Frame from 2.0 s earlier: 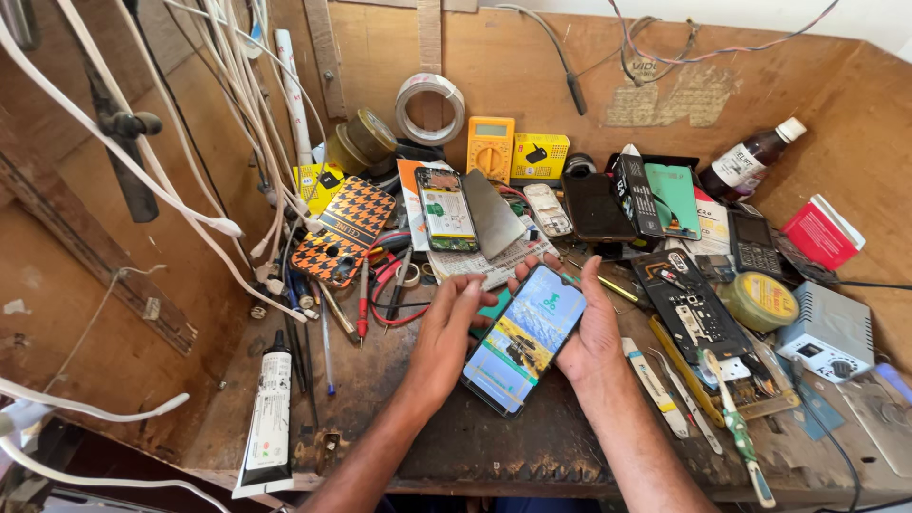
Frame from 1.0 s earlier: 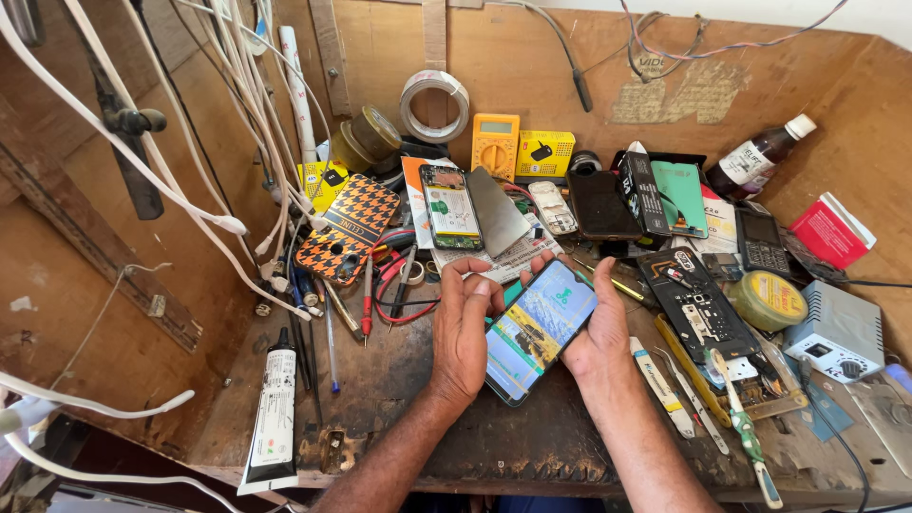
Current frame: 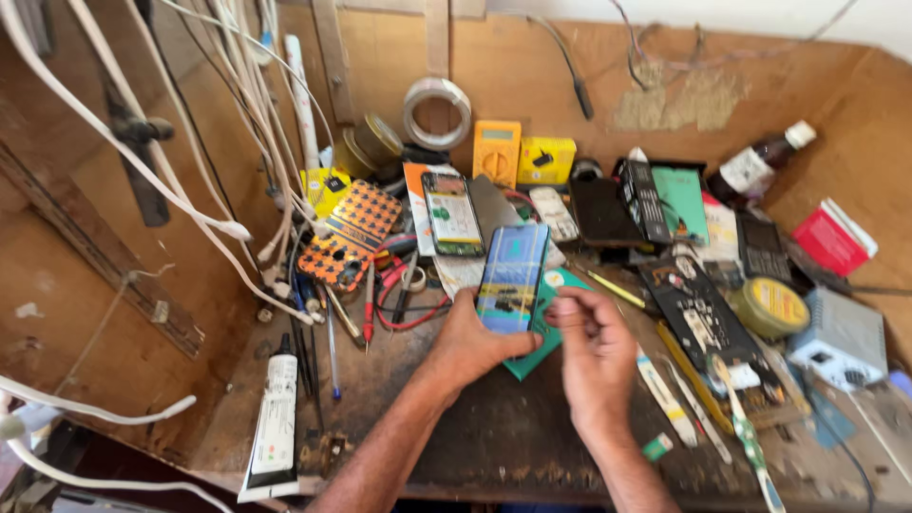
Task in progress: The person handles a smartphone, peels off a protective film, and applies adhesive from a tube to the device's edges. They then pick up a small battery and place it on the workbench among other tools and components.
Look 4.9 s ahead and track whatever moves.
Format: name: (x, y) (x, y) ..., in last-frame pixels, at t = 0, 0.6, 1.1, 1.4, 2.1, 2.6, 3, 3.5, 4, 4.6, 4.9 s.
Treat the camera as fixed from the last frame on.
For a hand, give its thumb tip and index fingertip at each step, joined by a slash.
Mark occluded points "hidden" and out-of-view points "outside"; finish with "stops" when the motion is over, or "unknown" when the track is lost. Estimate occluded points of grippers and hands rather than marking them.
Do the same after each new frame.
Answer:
smartphone with printed screen film: (512, 281) (510, 283) (515, 284) (547, 309) (543, 326) (541, 332) (544, 323) (529, 297) (508, 285) stops
left hand: (535, 338)/(501, 294) (535, 339)/(492, 296) (538, 345)/(500, 293) (545, 381)/(505, 294) (464, 290)/(481, 273) (471, 296)/(475, 284) (538, 332)/(497, 296) (549, 365)/(494, 302) (540, 338)/(493, 305) stops
right hand: (566, 306)/(560, 296) (537, 318)/(542, 303) (593, 291)/(566, 288) (617, 225)/(553, 234) (629, 240)/(550, 244) (628, 249)/(551, 250) (633, 238)/(556, 239) (614, 226)/(559, 234) (546, 318)/(544, 306) (551, 321)/(548, 312) (550, 326)/(548, 315)

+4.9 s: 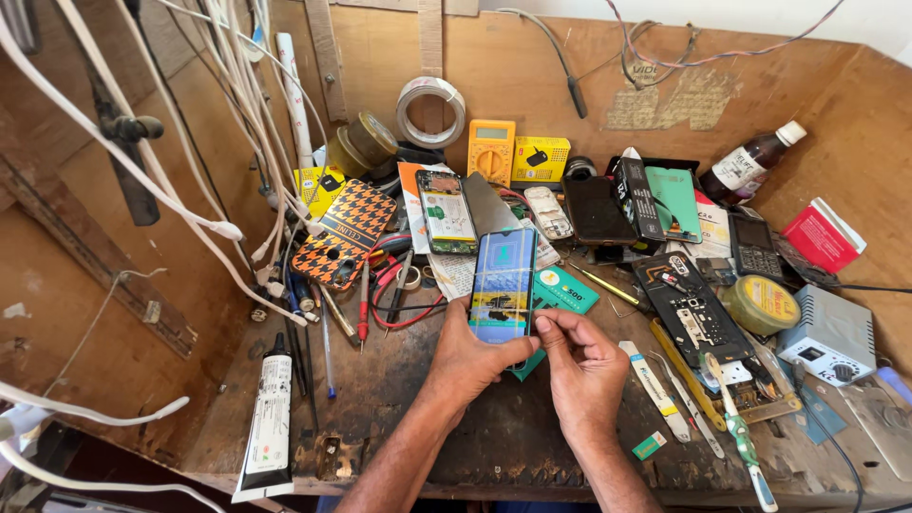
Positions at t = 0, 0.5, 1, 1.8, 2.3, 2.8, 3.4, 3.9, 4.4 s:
left hand: (536, 340)/(485, 302) (530, 349)/(494, 304) (531, 352)/(500, 308) (534, 355)/(502, 305) (532, 356)/(495, 305) (532, 356)/(496, 308) (532, 358)/(495, 303) (533, 358)/(494, 305) (524, 355)/(509, 318)
right hand: (542, 322)/(540, 312) (544, 293)/(547, 275) (540, 294)/(546, 277) (547, 299)/(557, 279) (545, 298)/(547, 285) (550, 299)/(553, 285) (549, 301)/(552, 287) (551, 302)/(553, 288) (567, 297)/(567, 280)

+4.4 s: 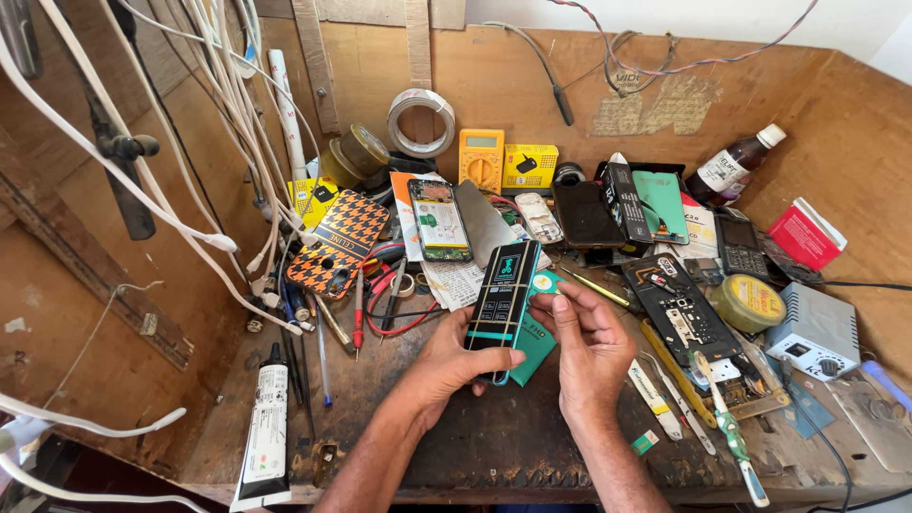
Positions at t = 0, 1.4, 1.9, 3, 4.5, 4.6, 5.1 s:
smartphone with printed screen film: (502, 304) (521, 337) (526, 341) (477, 349) (472, 345) (473, 345) (445, 344)
left hand: (518, 357)/(503, 321) (489, 290)/(476, 258) (475, 296)/(482, 271) (436, 281)/(500, 296) (446, 273)/(511, 301) (445, 274)/(511, 300) (414, 271)/(485, 290)
right hand: (560, 299)/(559, 283) (578, 290)/(553, 286) (582, 294)/(557, 288) (518, 276)/(510, 281) (608, 259)/(595, 256) (586, 269)/(572, 267) (495, 274)/(495, 269)

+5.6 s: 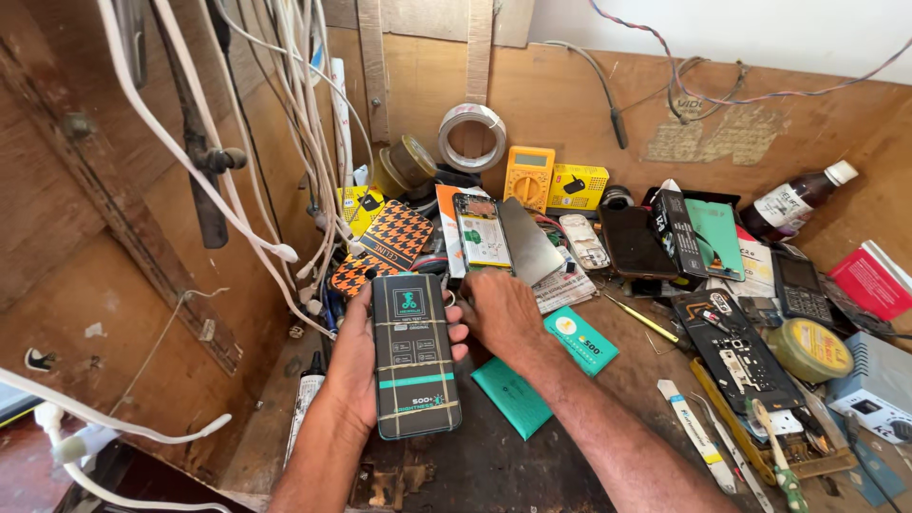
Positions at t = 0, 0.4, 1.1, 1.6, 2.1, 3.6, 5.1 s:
smartphone with printed screen film: (413, 355) (423, 350) (472, 364) (411, 358) (408, 355) (512, 382) (534, 402)
thin tan rubber band: hidden hidden hidden hidden hidden (582, 351) (600, 397)
left hand: (367, 280)/(445, 293) (379, 276)/(454, 293) (444, 280)/(519, 306) (370, 285)/(441, 293) (359, 288)/(434, 293) (492, 293)/(569, 336) (571, 336)/(598, 380)
right hand: (462, 301)/(469, 300) (495, 282)/(497, 282) (634, 321)/(635, 309) (492, 340)/(512, 308) (502, 302)/(495, 284) (594, 341)/(590, 353) (617, 385)/(616, 389)

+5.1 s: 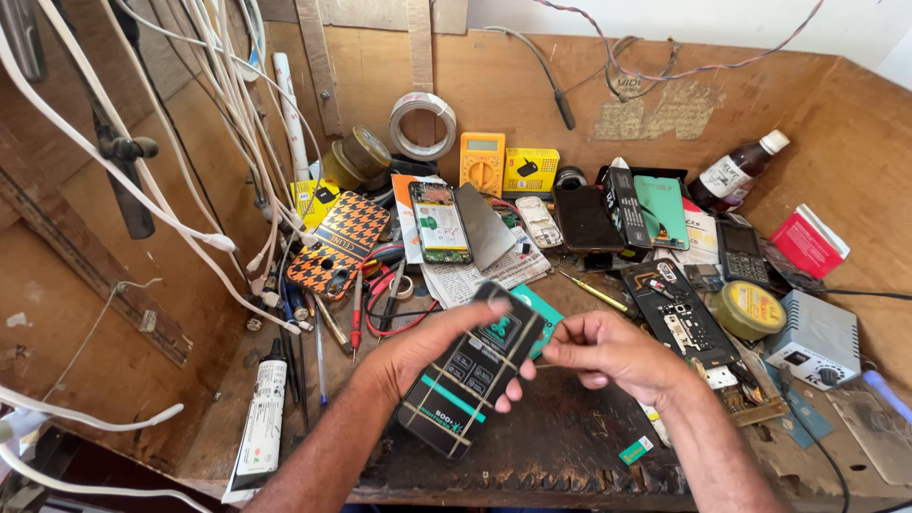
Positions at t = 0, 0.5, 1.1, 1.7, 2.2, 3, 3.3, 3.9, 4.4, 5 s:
smartphone with printed screen film: (470, 369) (480, 389) (467, 351) (492, 383) (490, 395) (474, 384) (475, 388) (479, 380) (495, 374) (505, 371)
thin tan rubber band: (543, 363) (554, 367) (563, 324) (572, 394) (563, 389) (545, 340) (542, 338) (536, 321) (531, 312) hidden
left hand: (502, 304)/(532, 345) (526, 402)/(534, 387) (506, 329)/(530, 316) (538, 413)/(555, 391) (530, 426)/(512, 408) (517, 371)/(538, 353) (520, 373)/(540, 352) (518, 355)/(543, 334) (540, 365)/(543, 333) (556, 359)/(544, 324)
right hand: (557, 351)/(558, 354) (565, 295)/(536, 286) (608, 335)/(624, 380) (578, 323)/(596, 348) (556, 312)/(566, 339) (566, 364)/(568, 357) (564, 353)/(576, 344) (561, 337)/(564, 317) (565, 311)/(562, 297) (526, 299)/(520, 291)

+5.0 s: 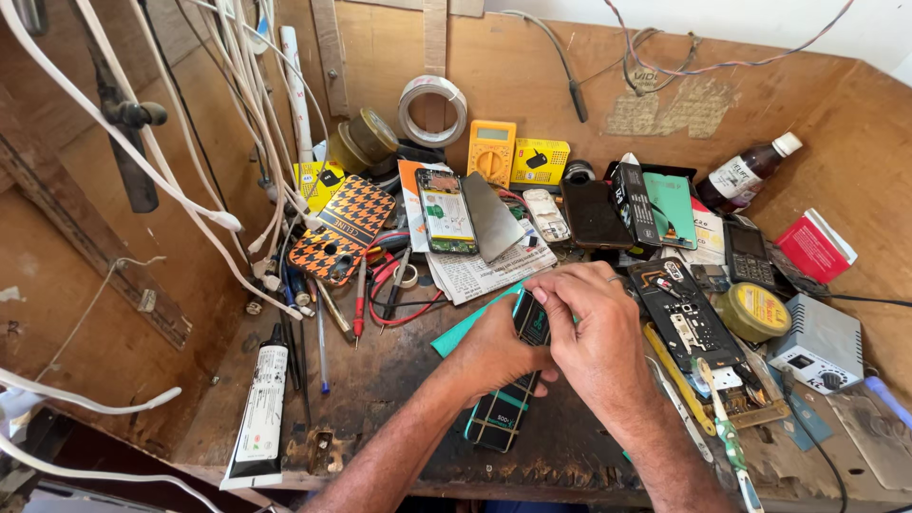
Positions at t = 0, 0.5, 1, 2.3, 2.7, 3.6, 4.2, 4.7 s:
smartphone with printed screen film: (513, 365) (510, 361) (509, 301) (530, 296) (533, 295) (503, 304) (470, 293) (481, 297)
left hand: (564, 355)/(553, 319) (560, 336)/(555, 310) (456, 244)/(530, 256) (488, 287)/(475, 252) (490, 289)/(470, 257) (436, 255)/(497, 248) (396, 252)/(458, 237) (411, 245)/(481, 238)
right hand: (540, 292)/(533, 284) (567, 283)/(562, 269) (481, 360)/(550, 293) (503, 343)/(577, 297) (506, 342)/(583, 295) (489, 357)/(570, 284) (506, 351)/(535, 313) (546, 327)/(536, 317)

